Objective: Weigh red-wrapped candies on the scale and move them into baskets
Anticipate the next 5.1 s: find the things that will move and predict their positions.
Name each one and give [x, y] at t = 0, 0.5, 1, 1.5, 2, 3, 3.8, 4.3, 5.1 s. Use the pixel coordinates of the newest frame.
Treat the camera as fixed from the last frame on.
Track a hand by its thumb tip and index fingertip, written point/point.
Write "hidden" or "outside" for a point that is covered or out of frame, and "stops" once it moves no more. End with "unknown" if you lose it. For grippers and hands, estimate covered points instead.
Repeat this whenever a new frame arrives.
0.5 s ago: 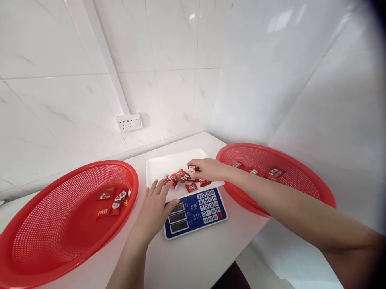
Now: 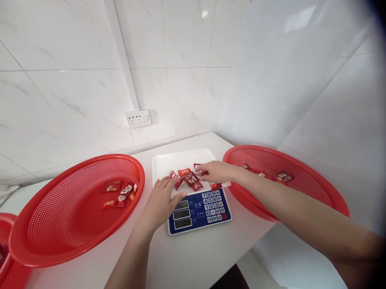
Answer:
red candy with round white logo: [215, 185] [215, 185] [215, 185] [214, 178] [201, 194] [211, 178] stops
dark red candy with white lettering: hidden hidden hidden hidden hidden hidden hidden [253, 202] [285, 239]
left hand: [184, 191]/[181, 179] [184, 193]/[183, 184] [183, 191]/[182, 182] [185, 190]/[186, 183] [196, 198]/[197, 189] [171, 181]/[168, 174] [173, 182]/[171, 175] [199, 201]/[199, 191] [262, 275]/[248, 244]
right hand: [200, 179]/[195, 172] [199, 181]/[189, 174] [197, 170]/[192, 161] [213, 172]/[211, 170] [205, 190]/[204, 188] [208, 175]/[201, 167] [186, 182]/[175, 177] [232, 194]/[224, 179] [262, 230]/[264, 232]

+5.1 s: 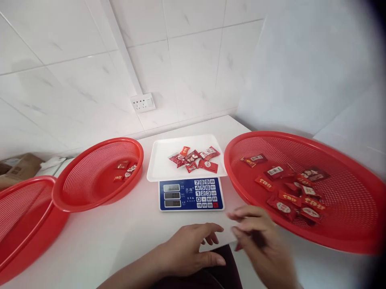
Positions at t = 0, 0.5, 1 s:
dark red candy with white lettering: [258, 238] [221, 247] outside
left hand: [225, 263]/[224, 234] [216, 252]/[215, 269] outside
right hand: [236, 224]/[236, 227] [226, 247]/[217, 234] outside

